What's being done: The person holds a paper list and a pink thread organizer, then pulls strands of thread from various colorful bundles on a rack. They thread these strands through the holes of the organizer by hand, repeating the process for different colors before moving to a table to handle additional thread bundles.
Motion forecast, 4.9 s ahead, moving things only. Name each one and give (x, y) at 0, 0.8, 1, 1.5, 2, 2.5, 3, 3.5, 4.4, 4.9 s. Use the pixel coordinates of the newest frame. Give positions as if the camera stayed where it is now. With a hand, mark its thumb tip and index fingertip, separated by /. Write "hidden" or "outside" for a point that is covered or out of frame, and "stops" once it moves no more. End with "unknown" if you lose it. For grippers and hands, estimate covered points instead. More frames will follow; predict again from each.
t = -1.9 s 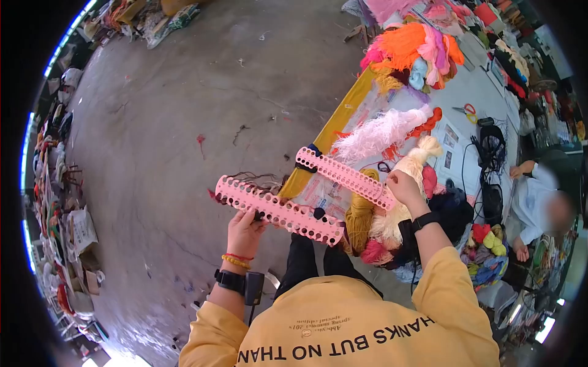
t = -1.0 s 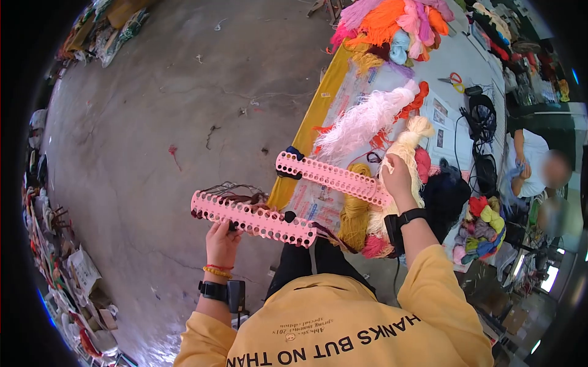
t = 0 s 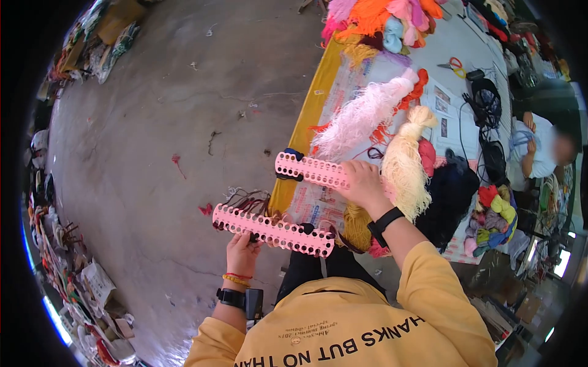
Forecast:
pink thread organizer with navy and black threads: (331, 174) (330, 190) (329, 188) (406, 129) (531, 205) (556, 297) (514, 357) (499, 340) (522, 306) (532, 296)
pink thread organizer with brown and maroon threads: (273, 230) (288, 235) (288, 237) (305, 236) (351, 196) (342, 197) (373, 218) hidden hidden hidden
left hand: (246, 231)/(250, 230) (258, 233)/(262, 233) (260, 235)/(263, 235) (276, 233)/(279, 232) (321, 200)/(325, 199) (323, 208)/(306, 193) (413, 216)/(414, 213) (502, 319)/(501, 318) (526, 304)/(524, 304) (534, 295)/(533, 295)
right hand: (339, 188)/(344, 165) (347, 202)/(342, 193) (348, 199)/(341, 191) (424, 179)/(415, 169) (519, 241)/(514, 228) (536, 311)/(536, 305) (510, 362)/(514, 357) (500, 348)/(500, 345) (524, 311)/(523, 310) (530, 302)/(530, 301)

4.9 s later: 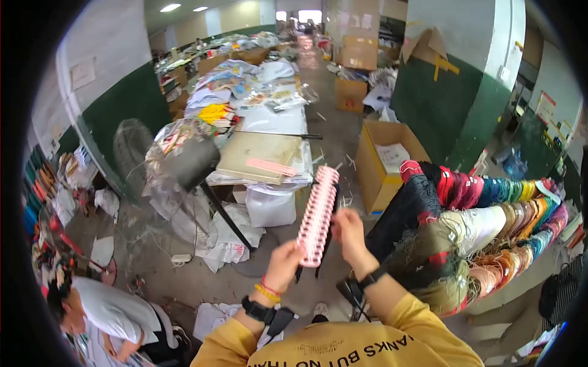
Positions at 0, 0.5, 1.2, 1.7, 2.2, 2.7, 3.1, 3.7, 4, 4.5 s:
pink thread organizer with navy and black threads: (318, 216) (350, 116) (433, 117) (463, 135) (468, 137) (487, 149) (507, 160) (512, 169) (512, 167) (522, 178)
left hand: (302, 247)/(308, 247) (342, 125)/(346, 128) (416, 113)/(419, 117) (449, 117)/(449, 121) (471, 122)/(471, 127) (500, 144)/(497, 144) (515, 162)/(515, 164) (516, 168)/(516, 172) (520, 168)/(519, 172) (535, 171)/(534, 174)
right hand: (339, 212)/(337, 212) (345, 75)/(347, 72) (443, 127)/(441, 114) (462, 135)/(467, 132) (466, 133)/(477, 131) (481, 146)/(493, 149) (497, 156)/(507, 160) (504, 166)/(513, 172) (502, 162)/(510, 171) (515, 163)/(520, 174)

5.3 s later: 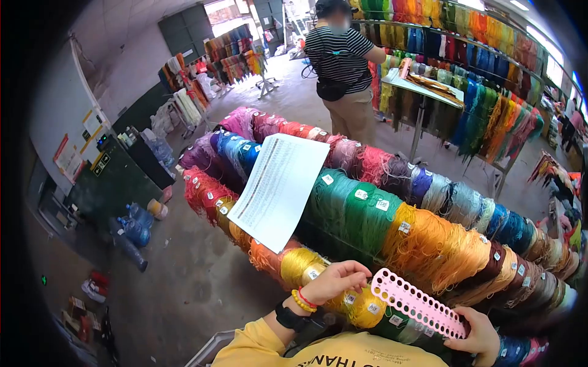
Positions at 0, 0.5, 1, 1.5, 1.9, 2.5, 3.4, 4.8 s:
pink thread organizer with navy and black threads: (421, 307) (389, 281) (338, 273) (346, 277) (368, 266) (355, 250) (364, 256) (385, 275)
left hand: (362, 276)/(369, 275) (301, 239)/(312, 241) (278, 224)/(286, 229) (284, 235)/(291, 239) (304, 231)/(310, 236) (285, 256)/(294, 251) (321, 299)/(323, 300) (413, 288)/(410, 290)
right hand: (445, 347)/(457, 313) (383, 330)/(408, 298) (335, 312)/(359, 283) (347, 312)/(363, 281) (382, 302)/(396, 269) (399, 246)/(396, 221) (509, 304)/(512, 300) (534, 306)/(531, 305)

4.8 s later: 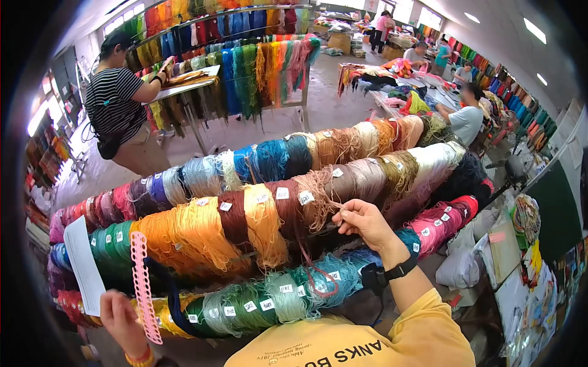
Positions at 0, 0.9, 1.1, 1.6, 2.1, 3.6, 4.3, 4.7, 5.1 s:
bunch of pinkish-tan thread strands: hidden hidden hidden (340, 204) (325, 196) (337, 193) (326, 200) (331, 202) (335, 209)
left hand: (117, 296)/(120, 299) (317, 209)/(324, 193) (316, 210)/(324, 194) (314, 211)/(322, 195) (311, 200)/(310, 185) unknown
right hand: (343, 212)/(340, 213) (334, 203)/(342, 204) (345, 193)/(348, 195) (355, 186)/(352, 191) (332, 198)/(329, 199) (343, 208)/(337, 203) (326, 206)/(327, 205) (331, 210)/(330, 213) (340, 225)/(337, 232)

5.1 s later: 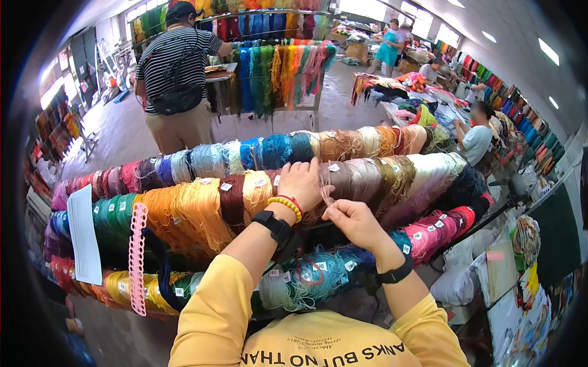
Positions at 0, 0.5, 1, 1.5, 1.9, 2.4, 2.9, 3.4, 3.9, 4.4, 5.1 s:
bunch of pinkish-tan thread strands: (325, 196) (377, 218) (417, 221) (404, 218) (382, 213) (365, 208) (313, 194) (316, 187) (327, 194) (420, 228) hidden
left hand: (329, 188)/(316, 160) (331, 187)/(314, 167) (331, 188)/(315, 167) (323, 185)/(311, 161) (306, 190)/(307, 168) (302, 187)/(307, 170) (301, 187)/(307, 170) (304, 193)/(308, 168) (319, 194)/(312, 165) (319, 194)/(316, 163) (296, 237)/(305, 207)
right hand: (329, 212)/(326, 219) (420, 248)/(413, 255) (539, 289)/(536, 286) (504, 270)/(500, 269) (330, 196)/(330, 195) (312, 187)/(316, 197) (314, 193)/(315, 194) (325, 192)/(325, 194) (355, 190)/(350, 188) (531, 260)/(529, 256) (360, 312)/(366, 312)

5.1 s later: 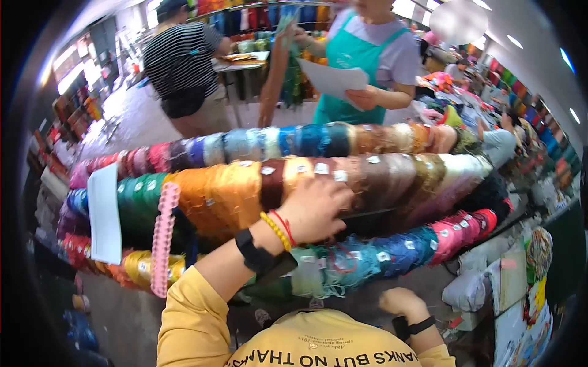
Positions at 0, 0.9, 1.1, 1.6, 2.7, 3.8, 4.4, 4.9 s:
pink thread organizer with navy and black threads: (164, 239) (164, 239) (164, 239) (164, 239) (98, 307) (60, 277) (73, 243) (96, 228)
bunch of pinkish-tan thread strands: hidden (125, 287) (112, 285) (135, 254) (94, 302) (150, 290) (87, 307) (61, 289)
left hand: (339, 223)/(350, 195) (120, 285)/(128, 290) (105, 294)/(111, 300) (140, 323)/(144, 326) (79, 313)/(83, 314) (45, 265)/(47, 265) (53, 212)/(56, 214) (72, 195)/(74, 195)
right hand: (384, 304)/(389, 304) (123, 275)/(124, 268) (119, 252)/(121, 250) (127, 141)/(126, 147) (84, 243)/(86, 236) unknown

